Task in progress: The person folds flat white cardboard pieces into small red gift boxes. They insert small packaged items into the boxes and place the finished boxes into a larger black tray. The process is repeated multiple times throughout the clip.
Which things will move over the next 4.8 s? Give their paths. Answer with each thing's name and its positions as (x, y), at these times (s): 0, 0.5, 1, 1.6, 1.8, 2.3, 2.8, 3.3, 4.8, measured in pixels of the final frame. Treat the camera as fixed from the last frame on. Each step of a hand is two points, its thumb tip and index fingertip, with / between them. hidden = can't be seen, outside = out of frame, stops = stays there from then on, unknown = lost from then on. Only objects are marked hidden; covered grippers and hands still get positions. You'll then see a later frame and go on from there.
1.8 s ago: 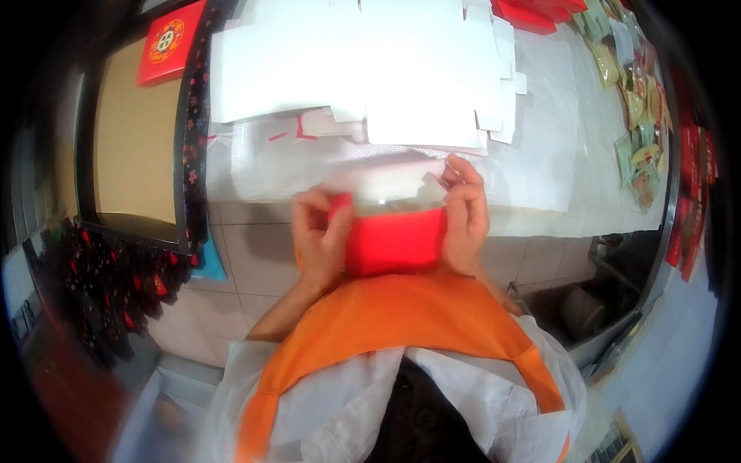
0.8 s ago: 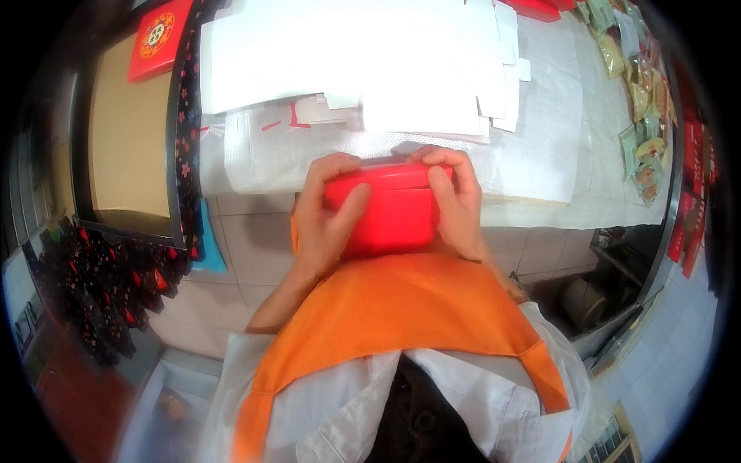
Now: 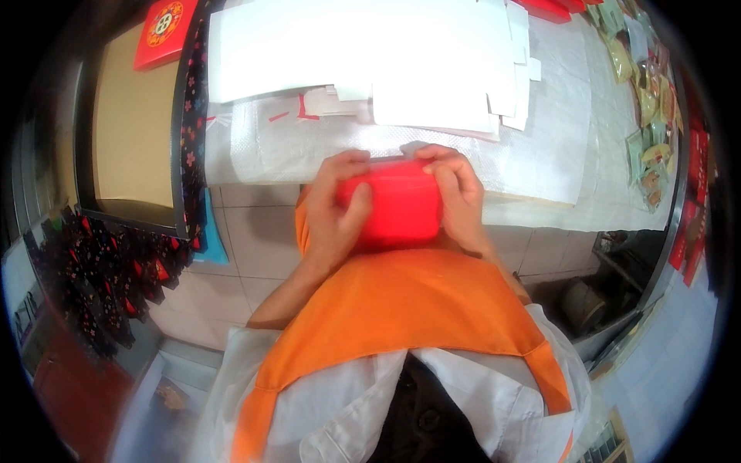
red gift box with round emblem: (391, 206) (392, 205) (396, 188) (124, 122) (154, 116) (150, 89) stops
red and white folding gift box: (373, 51) (373, 51) (373, 51) (373, 51) (373, 51) (373, 51) (372, 47) (351, 39) (405, 92)
left hand: (361, 190)/(365, 172) (347, 192)/(362, 183) (314, 218)/(350, 158) (137, 155)/(104, 108) (171, 136)/(138, 107) (224, 75)/(195, 60) (233, 63)/(223, 55) (162, 58)/(168, 49) (257, 129)/(259, 104)
right hand: (436, 169)/(428, 173) (432, 172)/(423, 174) (483, 142)/(478, 140) (477, 15)/outside (485, 31)/(474, 15) (498, 45)/(509, 14) (494, 59)/(504, 30) (514, 51)/(535, 26) (571, 96)/(549, 74)

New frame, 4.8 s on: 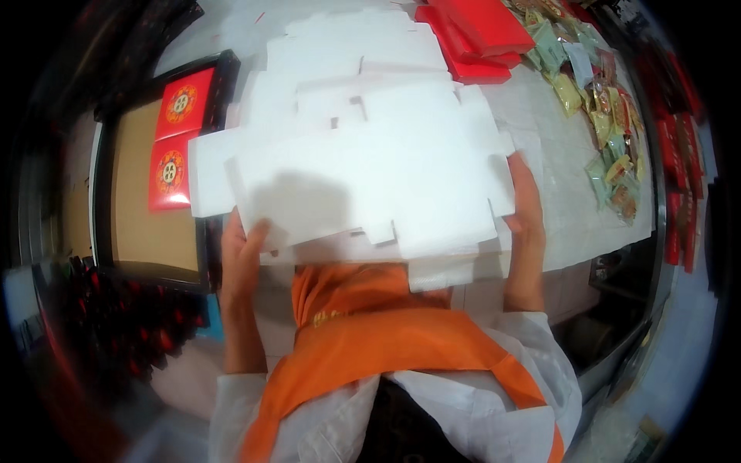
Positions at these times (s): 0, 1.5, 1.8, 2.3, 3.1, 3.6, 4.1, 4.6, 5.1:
red and white folding gift box: (376, 179) (370, 242) (367, 255) (366, 265) (374, 236) (375, 292) (375, 291) (375, 291) (395, 282)
red and white folding gift box: (336, 130) (325, 173) stops
left hand: (258, 220)/(258, 198) (357, 226)/(342, 222) (366, 239)/(360, 232) (367, 240)/(363, 234) (314, 231)/(289, 194) (321, 271)/(320, 262) (340, 274)/(329, 258) (338, 276)/(337, 277) (375, 309)/(357, 280)
right hand: (507, 153)/(489, 138) (410, 219)/(392, 189) (406, 240)/(389, 207) (401, 256)/(382, 222) (415, 243)/(432, 177) (422, 259)/(408, 256) (419, 259)/(421, 238) (406, 262)/(399, 266) (418, 278)/(418, 276)

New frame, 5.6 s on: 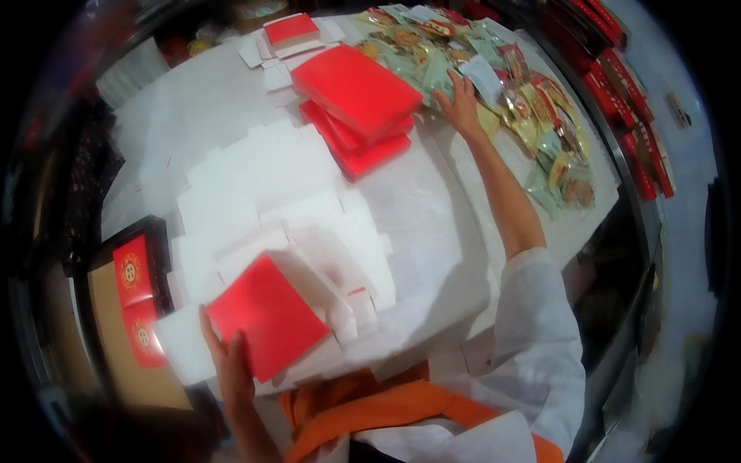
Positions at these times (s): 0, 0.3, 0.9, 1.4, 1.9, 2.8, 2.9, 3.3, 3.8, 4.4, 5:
red and white folding gift box: (266, 316) (272, 320) (274, 317) (272, 322) (250, 323) (341, 410) (341, 409) (339, 408) (336, 405) (337, 404) (335, 399)
pastry in pale green wrapper: (440, 83) (444, 76) (412, 212) (322, 279) (282, 277) hidden hidden hidden hidden hidden hidden
left hand: (236, 333)/(206, 309) (239, 336)/(211, 308) (239, 330)/(207, 306) (243, 337)/(207, 315) (223, 351)/(189, 331) (306, 403)/(305, 393) (303, 399)/(301, 394) (314, 398)/(292, 392) (311, 395)/(306, 388) (303, 397)/(308, 388) (301, 428)/(314, 381)
right hand: (432, 93)/(450, 71) (439, 80)/(458, 65) (428, 205)/(426, 150) (332, 268)/(311, 225) (319, 279)/(301, 233) (359, 377)/(358, 379) (363, 373)/(363, 378) (363, 371)/(365, 358) (359, 366)/(356, 367) (360, 366)/(357, 365) (366, 358)/(370, 358)

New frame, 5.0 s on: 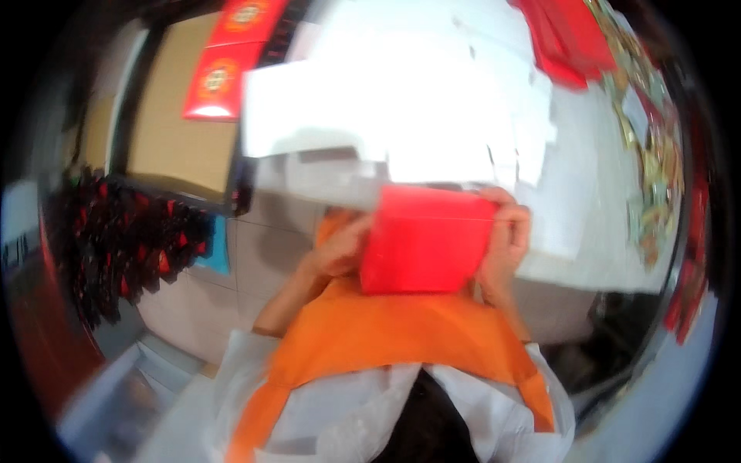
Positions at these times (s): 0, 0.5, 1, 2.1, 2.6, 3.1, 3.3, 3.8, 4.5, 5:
red and white folding gift box: (425, 241) (323, 191) (201, 154) (209, 144) stops
red and white folding gift box: (394, 110) (394, 110) (394, 110) (394, 110) (394, 110) (424, 83) (432, 84) (425, 88) (402, 60) (415, 75)
left hand: (361, 256)/(399, 213) (276, 267)/(318, 160) (209, 185)/(186, 143) (220, 63)/(202, 61) (261, 96)/(236, 83) (310, 101)/(287, 78) (312, 95)/(298, 74) (290, 78)/(285, 75) (303, 47)/(300, 38) (258, 95)/(265, 70)
right hand: (493, 214)/(494, 217) (436, 71)/(424, 72) (450, 59)/(443, 65) (514, 59)/(507, 60) (516, 115)/(516, 96) (523, 121)/(525, 99) (524, 123)/(528, 102) unknown

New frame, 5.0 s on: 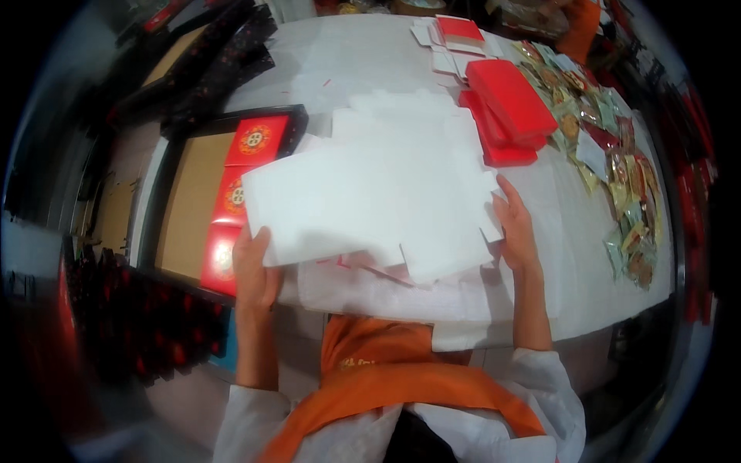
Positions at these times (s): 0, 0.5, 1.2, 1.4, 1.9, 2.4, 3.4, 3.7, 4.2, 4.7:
red and white folding gift box: (376, 206) (420, 267) (409, 261) (408, 263) (408, 267) (404, 286) (404, 304) stops
left hand: (267, 227)/(270, 205) (367, 283)/(360, 235) (385, 265)/(377, 258) (384, 266)/(375, 260) (384, 271)/(377, 267) (392, 283)/(386, 280) (393, 301)/(390, 299) stops
right hand: (496, 198)/(494, 182) (470, 239)/(461, 213) (443, 256)/(428, 238) (441, 260)/(425, 240) (440, 275)/(428, 244) (434, 290)/(425, 260) (430, 303)/(418, 283) stops

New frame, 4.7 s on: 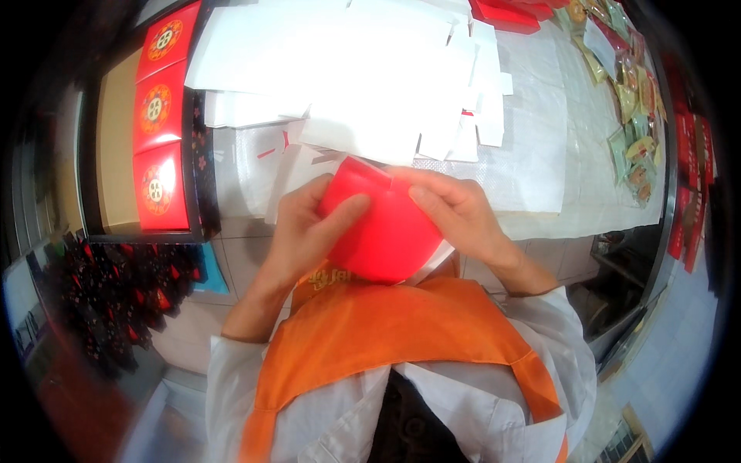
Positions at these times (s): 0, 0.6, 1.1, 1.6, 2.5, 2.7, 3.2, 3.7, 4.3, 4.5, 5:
red and white folding gift box: (380, 222) (379, 226) (375, 215) (381, 182) (377, 249) (376, 247) (379, 250) (344, 186) (328, 108) (322, 114) (327, 116)
pastry in clear yellowish wrapper: hidden hidden hidden hidden hidden hidden hidden hidden (619, 149) (618, 133) (461, 39)
left hand: (362, 200)/(362, 194) (365, 202)/(365, 191) (351, 181)/(350, 175) (281, 155)/(232, 120) (346, 228)/(327, 210) (349, 222)/(343, 209) (342, 225)/(329, 235) (270, 195)/(248, 126) (282, 109)/(256, 83) (270, 117)/(245, 97) (280, 137)/(226, 104)
right hand: (415, 192)/(391, 174) (415, 214)/(395, 185) (429, 218)/(404, 184) (420, 192)/(454, 108) (430, 209)/(424, 190) (416, 204)/(409, 194) (420, 209)/(411, 218) (551, 142)/(562, 125) (601, 146)/(611, 141) (624, 136)/(616, 123) (480, 38)/(476, 13)

